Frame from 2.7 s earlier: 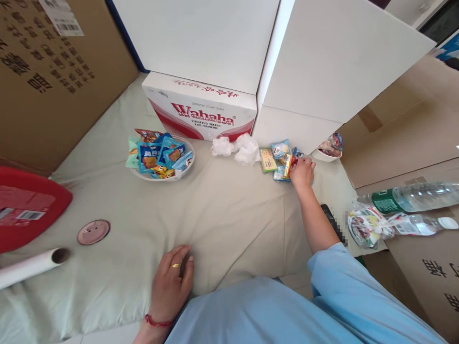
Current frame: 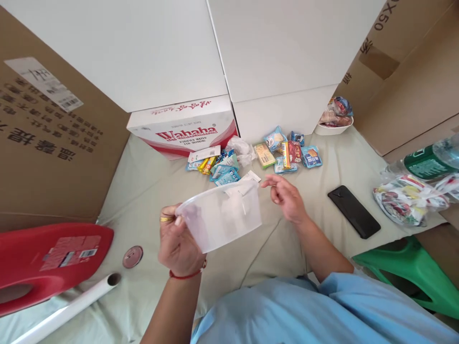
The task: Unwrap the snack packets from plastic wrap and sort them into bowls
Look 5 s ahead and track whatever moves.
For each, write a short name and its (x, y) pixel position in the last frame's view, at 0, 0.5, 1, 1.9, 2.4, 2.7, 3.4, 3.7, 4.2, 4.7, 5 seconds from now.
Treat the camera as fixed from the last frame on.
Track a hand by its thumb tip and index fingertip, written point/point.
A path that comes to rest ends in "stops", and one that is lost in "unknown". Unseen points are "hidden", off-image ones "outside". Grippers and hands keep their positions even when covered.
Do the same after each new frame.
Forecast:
clear plastic bowl: (221, 216) (273, 220) (288, 201) (245, 215) stops
red and yellow snack packets: (293, 153) (293, 153) (293, 153) (289, 150) (275, 185) (253, 206) (250, 215) stops
flat light blue snack packet: (285, 166) (285, 166) (285, 166) (285, 166) (285, 166) (285, 166) (283, 164) (286, 169) (253, 227) (242, 228) (242, 228)
clear plastic wrap sheet: (230, 206) (228, 204) (227, 205) (213, 204) (215, 204) (213, 204) (219, 205) stops
left hand: (183, 218)/(183, 216) (251, 222)/(251, 230) (250, 215)/(256, 207) (231, 216)/(233, 210) (228, 217)/(234, 210) (228, 218)/(231, 209) (224, 215)/(223, 207) (225, 215)/(224, 207) (224, 215)/(223, 207) stops
right hand: (278, 186)/(264, 178) (318, 224)/(310, 201) (318, 220)/(311, 222) (284, 159)/(293, 146) (279, 197)/(265, 177) (256, 220)/(249, 201) (288, 161)/(293, 165) (292, 164)/(297, 162) (258, 217)/(251, 219) (299, 151)/(292, 148) (306, 151)/(312, 155)

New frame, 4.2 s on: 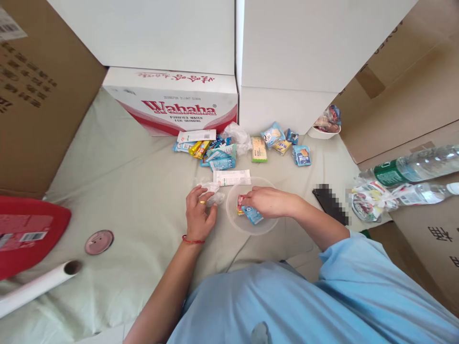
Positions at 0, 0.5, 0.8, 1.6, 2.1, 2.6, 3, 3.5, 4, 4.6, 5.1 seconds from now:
blue square snack packet: (302, 155) (297, 153) (299, 156) (242, 194) (243, 198) (245, 195) (257, 194) stops
light blue Q cake packet: (273, 135) (273, 135) (273, 135) (273, 135) (273, 135) (273, 135) (273, 135) (266, 150) (239, 207) (248, 196) (248, 196)
left hand: (214, 203)/(214, 195) (214, 203)/(212, 194) (214, 203)/(212, 193) (223, 216)/(225, 205) (235, 217)/(244, 208) (231, 214)/(244, 203) (239, 220)/(245, 208) (243, 220)/(251, 213) (217, 219)/(219, 207) (244, 207)/(251, 193) (244, 208)/(250, 191)
right hand: (250, 206)/(242, 208) (297, 149)/(289, 145) (298, 150)/(301, 154) (245, 191)/(243, 187) (244, 194)/(243, 190) (253, 203)/(248, 200) (283, 130)/(289, 128) (272, 149)/(270, 146) (243, 203)/(240, 201) (286, 160)/(284, 158) (274, 146)/(279, 148)

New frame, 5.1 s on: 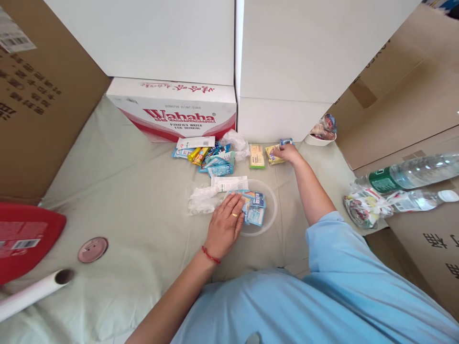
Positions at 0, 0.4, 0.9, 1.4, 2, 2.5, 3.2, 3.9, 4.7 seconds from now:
yellow snack packet: (274, 154) (275, 156) (255, 191) (250, 193) (266, 196) stops
green-edged cracker packet: (257, 156) (257, 156) (257, 156) (257, 156) (252, 158) (254, 154) (267, 164) (275, 246) (250, 221)
pale green snack packet: hidden hidden hidden hidden hidden (235, 156) (218, 159) stops
pair of flat light blue snack packets: (219, 165) (219, 165) (219, 165) (219, 165) (219, 165) (218, 161) (211, 172) stops
left hand: (242, 214)/(248, 198) (243, 214)/(248, 199) (244, 215)/(249, 199) (237, 215)/(240, 199) (243, 170)/(246, 167) (247, 171)/(252, 167) (232, 180)/(242, 173) (246, 213)/(252, 198) (236, 209)/(253, 192)
right hand: (272, 152)/(277, 155) (277, 159)/(278, 153) (259, 189)/(259, 181) (265, 178)/(259, 178) (256, 162)/(257, 162) (258, 161)/(256, 149) (266, 173)/(264, 166) (289, 245)/(284, 229) (267, 224)/(249, 206)

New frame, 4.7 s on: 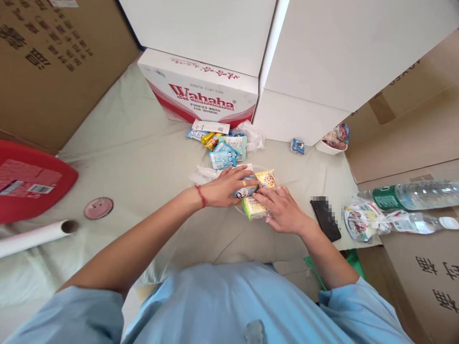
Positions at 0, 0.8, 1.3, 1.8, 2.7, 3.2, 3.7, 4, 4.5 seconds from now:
clear plastic bowl: (255, 194) (255, 194) (259, 184) (255, 178) (259, 176) (263, 178) stops
light blue Q cake packet: (246, 185) (247, 170) (252, 168) stops
green-edged cracker packet: (255, 206) (248, 197) (252, 189) (246, 182) (255, 182) (267, 183) stops
small dark blue cookie packet: (298, 146) (298, 146) (298, 146) (298, 146) (298, 146) (298, 146) (296, 150) (266, 183) (267, 184)
clear plastic wrap sheet: (203, 176) (203, 176) (203, 176) (203, 176) (238, 202) (242, 198) (225, 189) (227, 190) (231, 195)
left hand: (238, 197)/(258, 184) (248, 179)/(251, 158) (249, 172)/(250, 149) (249, 188)/(240, 193) (249, 182)/(237, 187) (253, 186)/(239, 189) (256, 189)/(242, 195) (258, 191)/(245, 198) (222, 204)/(221, 203)
right hand: (265, 217)/(252, 196) (258, 206)/(251, 194) (261, 198)/(256, 194) (255, 194)/(252, 193) (265, 191)/(260, 191) (305, 155)/(301, 153) (291, 152)/(297, 145) (265, 194)/(264, 175) (272, 206)/(269, 202)

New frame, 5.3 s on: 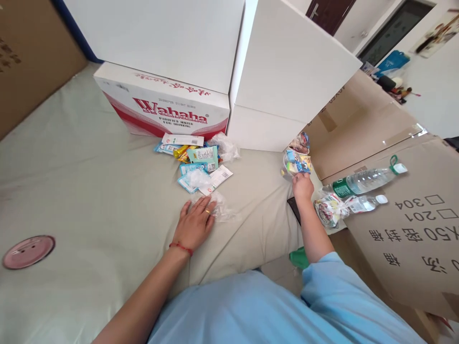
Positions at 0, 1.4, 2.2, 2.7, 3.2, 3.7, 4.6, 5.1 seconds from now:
clear plastic bowl: (296, 166) (299, 145) stops
clear plastic wrap sheet: (219, 207) (218, 215) (210, 221) (200, 212) (182, 217) (175, 232) (199, 235) (206, 235)
left hand: (212, 214)/(216, 203) (205, 218)/(214, 206) (181, 216)/(181, 218) (176, 218)/(171, 209) (142, 214)/(142, 219) (157, 232)/(162, 209) (177, 226)/(184, 217) (185, 222)/(183, 204)
right hand: (294, 178)/(294, 179) (278, 164)/(274, 161) (236, 202)/(238, 199) (233, 193)/(236, 192) (237, 211)/(236, 208) (194, 212)/(198, 208) (218, 212)/(217, 212) (235, 219)/(241, 194)

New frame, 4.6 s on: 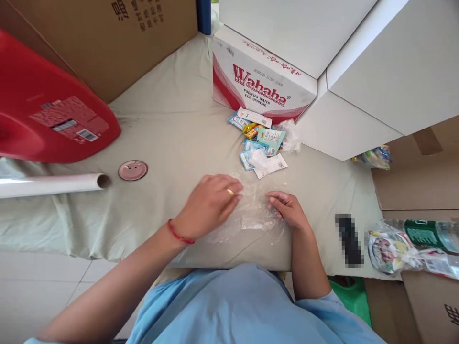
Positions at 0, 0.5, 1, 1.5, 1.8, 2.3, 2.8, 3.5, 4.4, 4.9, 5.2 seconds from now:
clear plastic wrap sheet: (251, 212) (254, 214) (249, 228) stops
pale green snack packet: (270, 138) (270, 138) (270, 138) (270, 138) (270, 138) (223, 144) stops
pair of flat light blue snack packets: (250, 156) (250, 156) (250, 156) (250, 156) (250, 156) (229, 165) (234, 165) stops
light blue Q cake packet: (237, 121) (237, 121) (237, 121) (237, 121) (237, 121) (237, 121) (237, 121) (234, 121) (267, 187) (260, 205) (265, 210)
small crumpled plastic wrap wad: (258, 159) (258, 159) (258, 159) (263, 159) (265, 168) stops
left hand: (239, 195)/(242, 189) (236, 194)/(237, 177) (236, 221)/(240, 188) (231, 205)/(238, 191) (230, 205)/(238, 191) (229, 204)/(235, 190) (233, 204)/(233, 181) (232, 208)/(233, 184) (233, 224)/(234, 189) unknown
right hand: (270, 198)/(265, 196) (287, 212)/(292, 189) (301, 186)/(300, 183) (266, 162)/(269, 158) (283, 144)/(291, 130) (235, 152)/(235, 142) (275, 151)/(272, 137) (231, 125)/(237, 120) (279, 195)/(278, 189) (264, 194)/(259, 188) (262, 217)/(265, 207)

